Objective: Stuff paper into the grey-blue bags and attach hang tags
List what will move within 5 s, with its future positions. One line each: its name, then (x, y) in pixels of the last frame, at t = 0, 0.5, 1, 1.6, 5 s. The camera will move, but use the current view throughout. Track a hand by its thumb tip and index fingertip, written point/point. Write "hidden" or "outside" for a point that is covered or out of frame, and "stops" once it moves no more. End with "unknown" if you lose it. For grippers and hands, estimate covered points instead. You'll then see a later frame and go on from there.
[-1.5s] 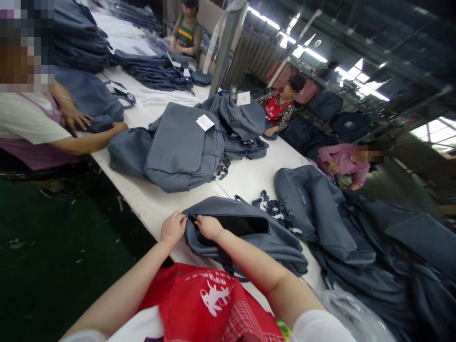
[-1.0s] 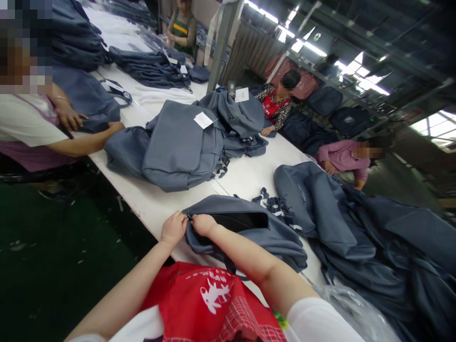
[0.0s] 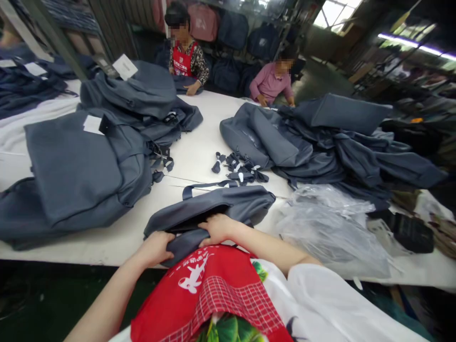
grey-blue duffel bag: (208, 219) (214, 216) (212, 214) (211, 206) (222, 203)
left hand: (171, 255)/(172, 248) (173, 209)/(181, 196) (195, 217)/(199, 198) (224, 197)/(226, 201) (186, 223)/(183, 212)
right hand: (199, 247)/(198, 226) (208, 247)/(196, 228) (209, 245)/(215, 229) (244, 195)/(246, 182) unknown

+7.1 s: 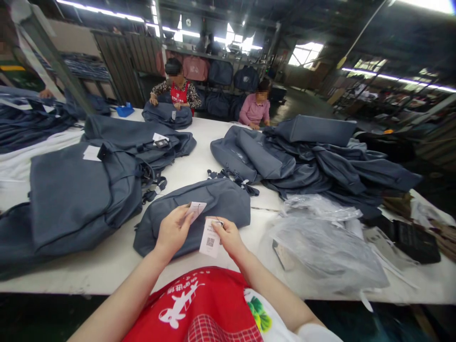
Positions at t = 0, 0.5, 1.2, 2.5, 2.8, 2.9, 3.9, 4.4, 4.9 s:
black and white hang tags: (205, 228) (207, 216) (205, 224) (176, 251) (176, 251) (174, 252) (141, 285) (144, 228) (168, 204)
left hand: (191, 215)/(194, 209) (203, 228)/(209, 216) (199, 231)/(205, 226) (183, 239)/(177, 239) (181, 241)/(180, 235) (181, 241)/(181, 238) (164, 254)/(168, 260) (151, 206)/(155, 210) (179, 191)/(179, 196)
right hand: (212, 223)/(207, 221) (210, 227)/(209, 215) (231, 200)/(229, 209) (189, 241)/(185, 239) (188, 239)/(190, 246) (187, 242)/(191, 249) (165, 227)/(162, 230) (193, 192)/(193, 196) (180, 187)/(175, 179)

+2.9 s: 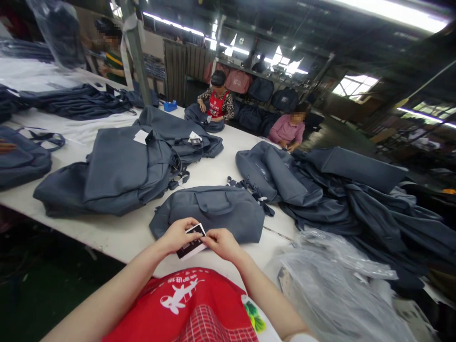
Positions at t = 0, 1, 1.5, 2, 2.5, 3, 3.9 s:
black and white hang tags: (192, 242) (163, 266) (169, 218) (190, 206) (190, 207) (195, 205) (204, 207)
left hand: (200, 234)/(200, 231) (184, 240)/(185, 247) (177, 194)/(179, 199) (203, 188)/(201, 193) (203, 185)/(202, 191) (202, 186)/(202, 189) (201, 190)/(203, 193)
right hand: (204, 237)/(206, 245) (187, 216)/(184, 218) (215, 193)/(214, 197) (206, 184)/(203, 176) (205, 185)/(203, 188) (206, 189)/(201, 188) (207, 194)/(206, 198)

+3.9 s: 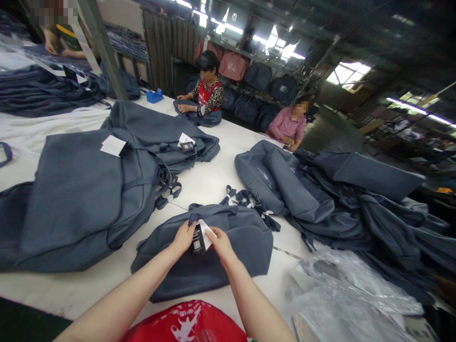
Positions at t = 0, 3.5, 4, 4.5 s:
black and white hang tags: (202, 237) hidden (141, 141) (141, 141)
grey-blue duffel bag: (296, 186) (295, 178) (263, 226) (223, 247)
right hand: (205, 231)/(203, 230) (317, 207)/(315, 206) (229, 291)/(226, 293) (246, 300)/(241, 294)

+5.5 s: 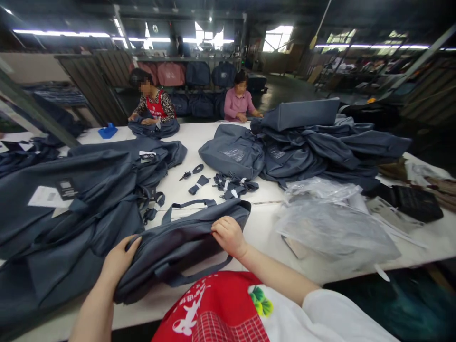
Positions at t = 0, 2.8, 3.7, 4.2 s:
grey-blue duffel bag: (182, 249) (194, 248) (187, 248) (182, 257)
bundled grey-blue shoulder strap: (232, 192) (231, 194) (134, 279) (145, 278)
left hand: (136, 238)/(134, 236) (147, 267)/(129, 246) (130, 285)/(126, 272) (117, 288)/(130, 282)
right hand: (213, 233)/(212, 235) (232, 196)/(232, 192) (134, 280)/(130, 279) (148, 284)/(149, 279)

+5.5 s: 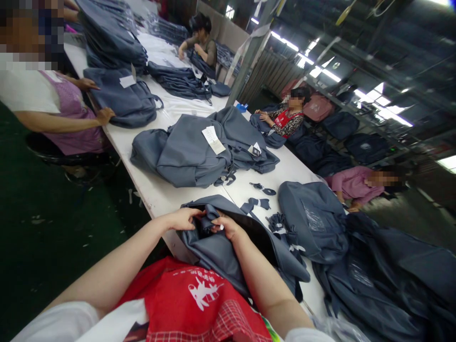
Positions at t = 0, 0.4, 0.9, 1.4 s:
bundled grey-blue shoulder strap: (209, 219) (208, 217) (198, 224) (186, 217)
left hand: (193, 228)/(205, 219) (198, 218)/(195, 224) (193, 217)/(185, 224) (181, 204)/(180, 215)
right hand: (213, 222)/(205, 213) (213, 222)/(209, 212) (202, 223)/(200, 219) (191, 217)/(191, 220)

